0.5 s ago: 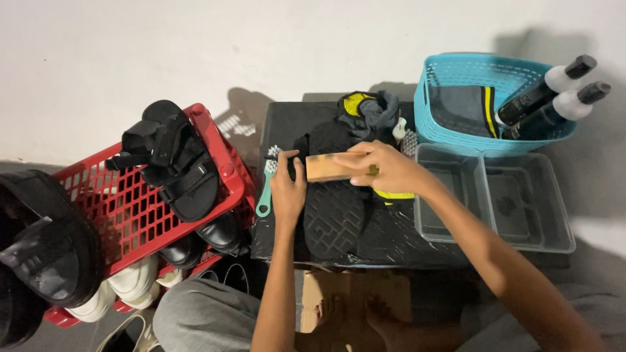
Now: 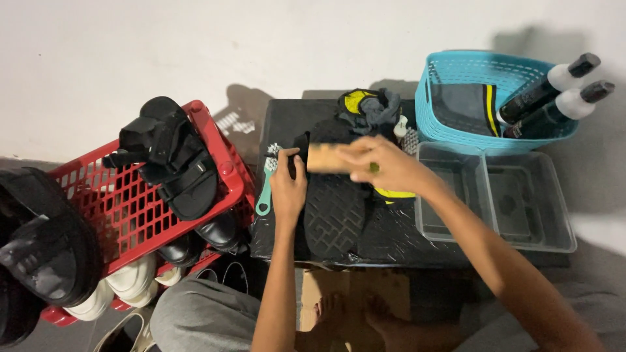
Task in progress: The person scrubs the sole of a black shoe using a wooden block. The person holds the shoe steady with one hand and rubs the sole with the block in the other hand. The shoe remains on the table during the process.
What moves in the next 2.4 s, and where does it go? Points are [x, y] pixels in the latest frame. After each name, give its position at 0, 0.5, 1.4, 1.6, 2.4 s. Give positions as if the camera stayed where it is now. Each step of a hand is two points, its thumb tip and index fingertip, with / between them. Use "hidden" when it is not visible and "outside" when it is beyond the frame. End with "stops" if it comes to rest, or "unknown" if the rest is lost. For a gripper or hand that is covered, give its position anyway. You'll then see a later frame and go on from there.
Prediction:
wooden block brush: [339, 158] [347, 147] [330, 158] [330, 158] [343, 153]
right hand: [348, 180]/[341, 162] [364, 164]/[354, 145] [316, 173]/[308, 150] [316, 163]/[321, 153] [326, 166]/[338, 150]

